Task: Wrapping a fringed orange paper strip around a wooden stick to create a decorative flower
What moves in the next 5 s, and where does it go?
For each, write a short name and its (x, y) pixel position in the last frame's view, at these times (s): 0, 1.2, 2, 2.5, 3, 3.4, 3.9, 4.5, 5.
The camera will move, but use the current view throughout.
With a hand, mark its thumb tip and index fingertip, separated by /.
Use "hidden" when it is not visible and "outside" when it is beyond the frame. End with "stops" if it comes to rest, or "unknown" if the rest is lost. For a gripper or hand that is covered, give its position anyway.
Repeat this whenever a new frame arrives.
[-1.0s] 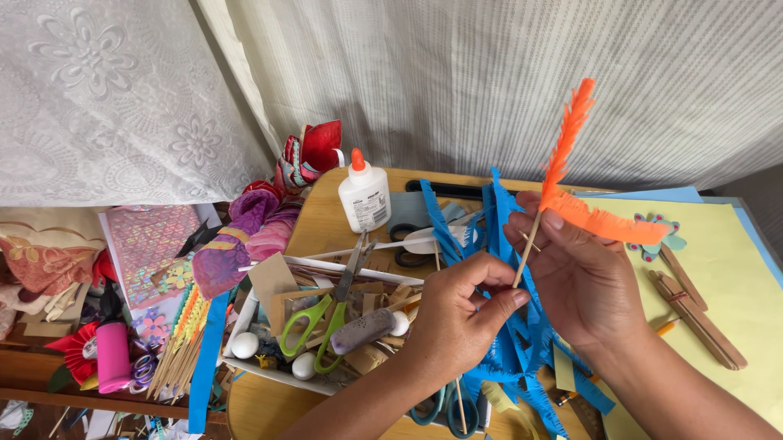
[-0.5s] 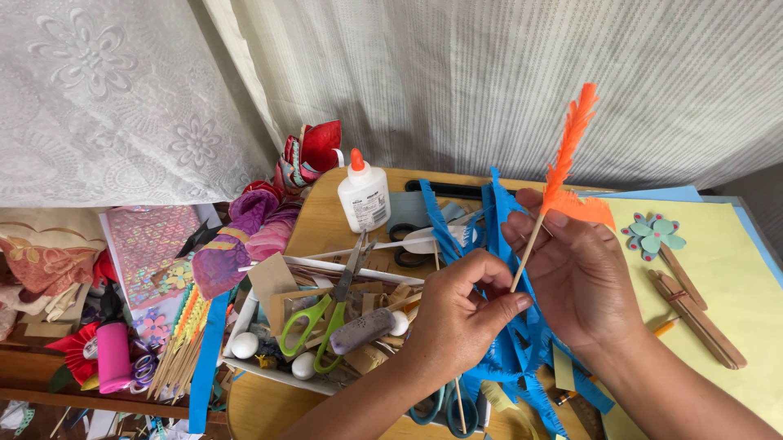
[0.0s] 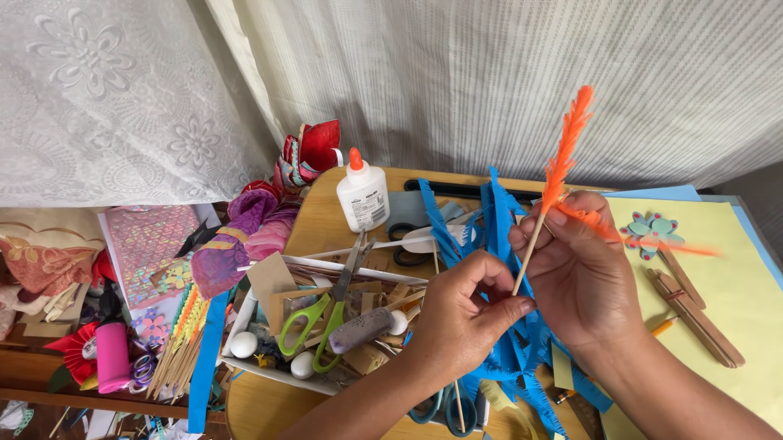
wooden stick wrapped in orange fringe: (549, 198) (546, 195) (541, 202) (536, 203) (538, 203) (537, 206) (533, 206) stops
fringed orange paper strip: (612, 233) (618, 248) (624, 249) (614, 243) (614, 240) (616, 240) (598, 228) (598, 219) (601, 222)
left hand: (533, 302)/(507, 297) (532, 305)/(521, 297) (527, 300)/(524, 295) (523, 297)/(522, 295) (524, 300)/(531, 294) (528, 303)/(526, 303) (526, 300)/(532, 298) (520, 293)/(540, 283) (521, 293)/(538, 282)
right hand: (551, 218)/(571, 213) (547, 216)/(562, 190) (545, 219)/(564, 184) (542, 220)/(554, 183) (544, 221)/(554, 186) (544, 225)/(558, 181) (536, 228)/(539, 185) (538, 222)/(548, 175) (531, 226)/(547, 182)

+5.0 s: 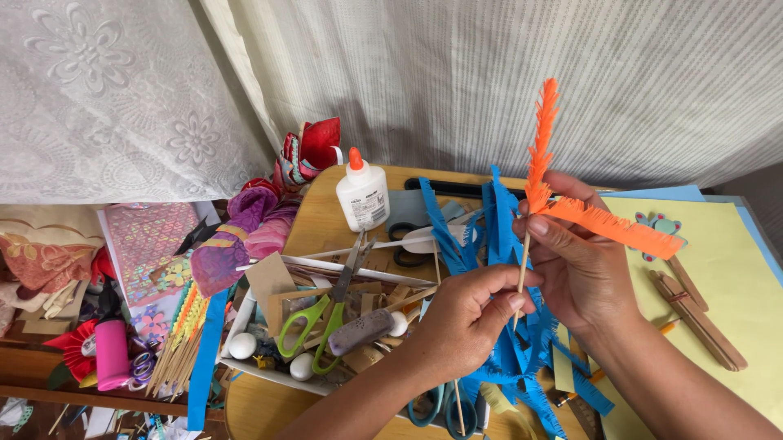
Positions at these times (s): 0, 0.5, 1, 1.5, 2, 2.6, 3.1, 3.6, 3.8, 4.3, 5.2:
wooden stick wrapped in orange fringe: (533, 203) (521, 207) (513, 204) (518, 205) (519, 205) (518, 209) (523, 208) (518, 210) (518, 211) (519, 211) (524, 202)
fringed orange paper strip: (604, 224) (604, 238) (593, 238) (600, 239) (585, 227) (584, 231) (585, 232) (583, 241) stops
left hand: (522, 294)/(540, 283) (516, 296)/(501, 216) (512, 296)/(509, 214) (512, 296)/(511, 217) (509, 295)/(510, 217) (514, 298)/(509, 272) (517, 296)/(515, 275) (527, 298)/(524, 286) (526, 298)/(525, 287) (522, 295)/(526, 284) (524, 300)/(531, 290)
right hand: (533, 228)/(550, 182) (526, 231)/(543, 193) (519, 239)/(536, 187) (536, 215)/(532, 211) (531, 222)/(532, 214) (529, 225)/(528, 220) (534, 226)/(527, 219) (531, 230)/(523, 222) (529, 229)/(521, 221) (529, 231)/(515, 219) (534, 228)/(526, 217)

